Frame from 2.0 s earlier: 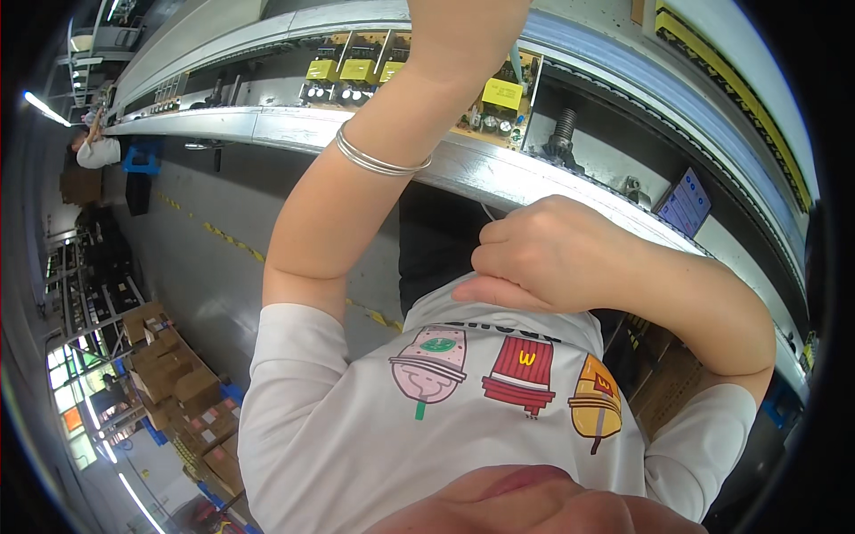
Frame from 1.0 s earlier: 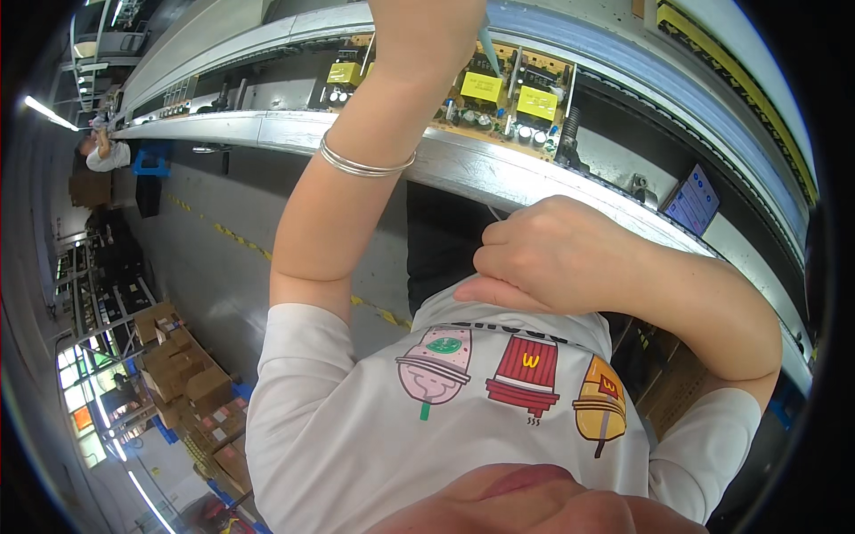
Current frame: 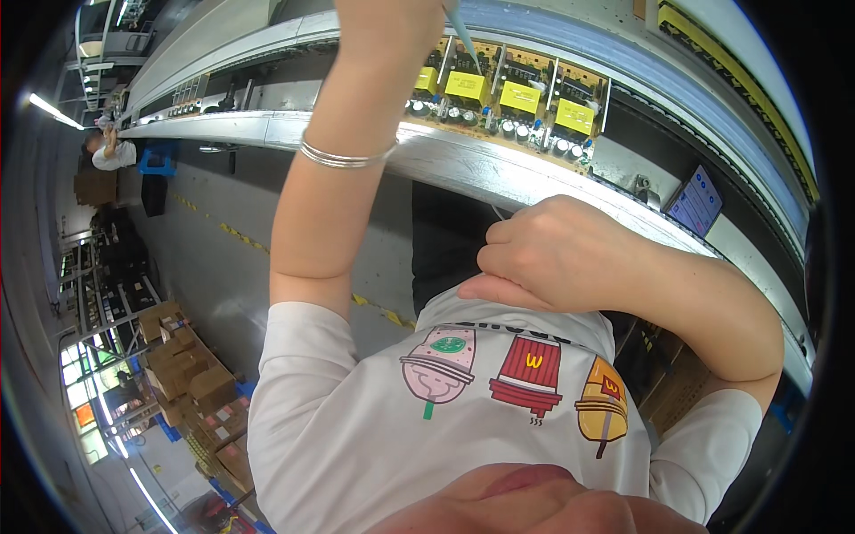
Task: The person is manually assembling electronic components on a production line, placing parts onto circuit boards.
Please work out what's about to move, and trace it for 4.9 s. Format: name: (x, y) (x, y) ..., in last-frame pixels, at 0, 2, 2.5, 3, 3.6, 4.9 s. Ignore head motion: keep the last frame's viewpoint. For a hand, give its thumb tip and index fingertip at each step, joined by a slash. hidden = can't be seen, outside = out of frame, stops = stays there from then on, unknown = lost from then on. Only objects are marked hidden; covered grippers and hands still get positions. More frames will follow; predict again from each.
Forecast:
glue syringe with blue nozzle: (457, 24) (457, 38) (423, 34) (448, 36) outside outside
circuit board panel: (468, 91) (468, 91) (468, 91) (468, 91) (468, 91) (477, 106)
right hand: (470, 287)/(515, 270) (434, 267)/(480, 254) (441, 267)/(486, 255) unknown

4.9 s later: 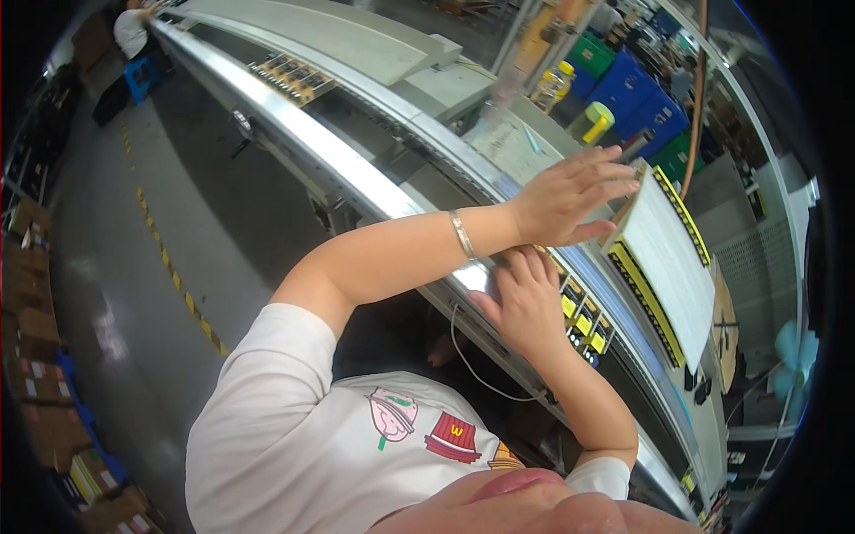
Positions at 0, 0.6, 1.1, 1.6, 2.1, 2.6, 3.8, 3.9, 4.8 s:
circuit board panel: (569, 304) (592, 323) (603, 347) (620, 375) (615, 343) stops
circuit board panel: (291, 77) (291, 77) (291, 77) (291, 77) (291, 77) (291, 77) (386, 153) (406, 169) (476, 223)
left hand: (614, 227)/(637, 186) (578, 193)/(590, 157) (528, 164)/(537, 134) (522, 169)/(532, 142) (443, 126)/(447, 95) (261, 48)/(237, 48) (323, 102)/(329, 100) (343, 118)/(351, 117) (490, 221)/(506, 202)
right hand: (477, 295)/(497, 270) (531, 321)/(544, 314) (570, 343)/(570, 348) (600, 371)/(596, 377) (510, 297)/(523, 284) (496, 291)/(506, 275) (661, 218)/(676, 211) (656, 215)/(667, 208) (510, 249)/(517, 234)

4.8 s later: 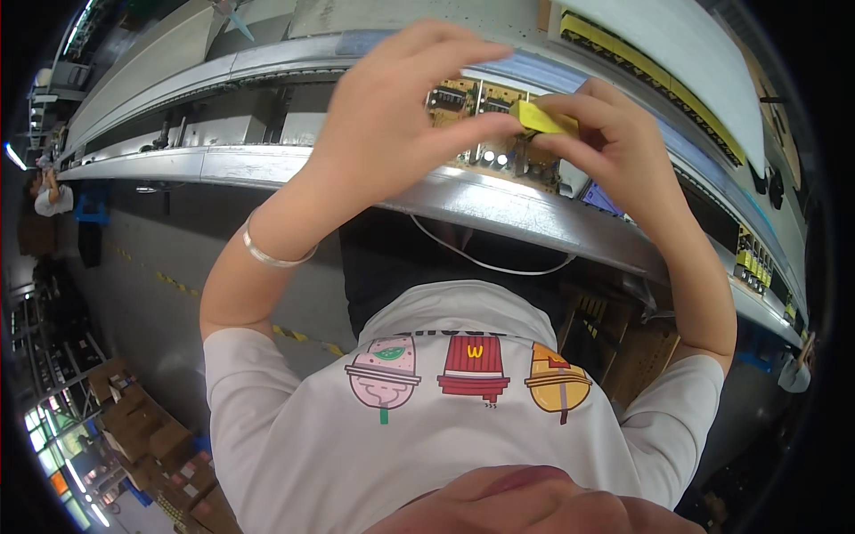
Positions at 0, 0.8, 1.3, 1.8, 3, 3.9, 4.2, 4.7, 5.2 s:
yellow transformer: (562, 123) (568, 144) (572, 152) (595, 165) stops
yellow transformer: (536, 117) (521, 133) (533, 142) (620, 173) stops
yellow transformer: hidden hidden hidden hidden (590, 14) (549, 145) (556, 151) (569, 154) (578, 155)
yellow transformer: hidden hidden hidden hidden (563, 16) (502, 136) (510, 137) (528, 143) (536, 141)
left hand: (490, 118)/(496, 68) (500, 141)/(506, 118) (511, 145)/(512, 127) (537, 114)/(531, 97) (551, 46)/(533, 34) (487, 138)/(495, 120) (494, 138)/(498, 123) (516, 142)/(514, 130) (535, 46)/(521, 39)
right hand: (548, 140)/(545, 106) (572, 168)/(565, 140) (580, 165)/(575, 143) (625, 110)/(621, 79) (606, 37)/(593, 12) (563, 162)/(560, 139) (573, 168)/(567, 142) (583, 175)/(578, 146) outside

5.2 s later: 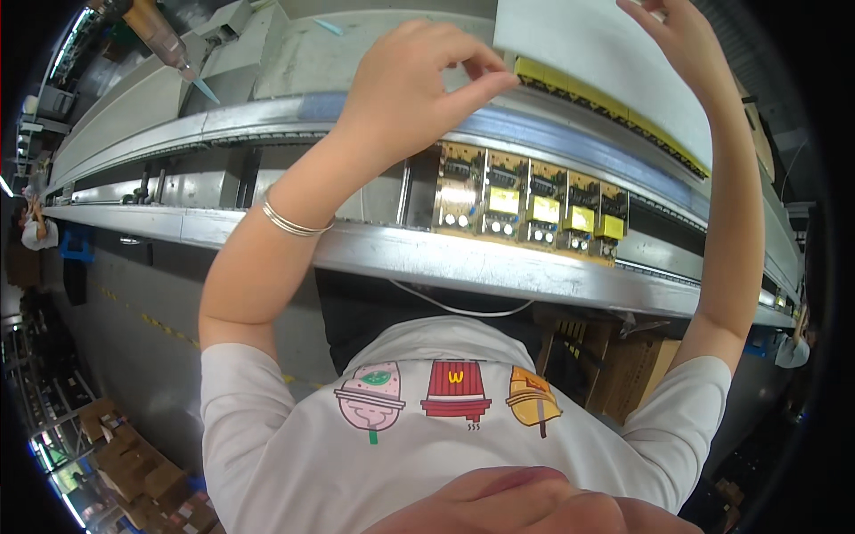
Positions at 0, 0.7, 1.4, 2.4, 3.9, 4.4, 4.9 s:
glue syringe with blue nozzle: (158, 33) (158, 33) hidden hidden (457, 11) (527, 135) (575, 172)
circuit board panel: (540, 206) (540, 206) (540, 206) (597, 203) (521, 217) stops
yellow transformer: hidden outside (438, 228) (425, 200) stops
left hand: (503, 100)/(490, 93) (483, 79)/(465, 77) (482, 74)/(470, 80) unknown
right hand: (636, 25)/(631, 4) (632, 14)/outside (520, 204)/(518, 184) (682, 212)/(674, 237) (493, 347)/(493, 344) (509, 345)/(507, 343) (504, 343)/(503, 342)

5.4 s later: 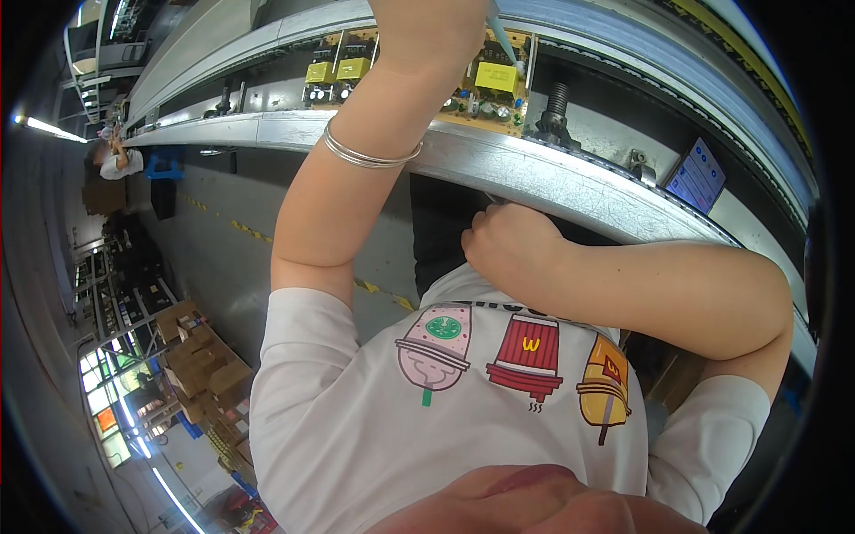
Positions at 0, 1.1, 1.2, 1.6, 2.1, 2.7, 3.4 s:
glue syringe with blue nozzle: (498, 29) (472, 27) (475, 29) (427, 15) (451, 33) (478, 34) (492, 33)
circuit board panel: (417, 80) (417, 80) (417, 80) (417, 80) (417, 80) (473, 85) (499, 80)
right hand: (498, 249)/(498, 247) (499, 247)/(501, 246) (500, 247)/(501, 246) (502, 248)/(503, 246) (502, 243)/(503, 243) (624, 96)/(628, 82) (619, 115)/(638, 112)

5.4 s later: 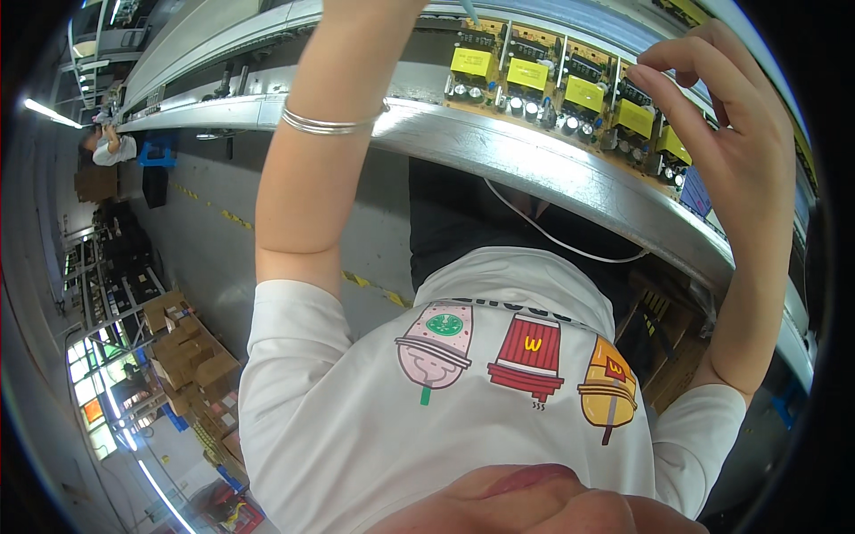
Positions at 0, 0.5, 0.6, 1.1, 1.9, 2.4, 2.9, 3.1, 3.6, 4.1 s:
glue syringe with blue nozzle: (469, 9) (487, 19) (490, 21) (505, 8) outside outside stops
circuit board panel: (583, 97) (583, 97) (583, 97) (583, 97) (619, 106) (628, 115) (735, 172) (767, 208) (761, 192) (761, 192)

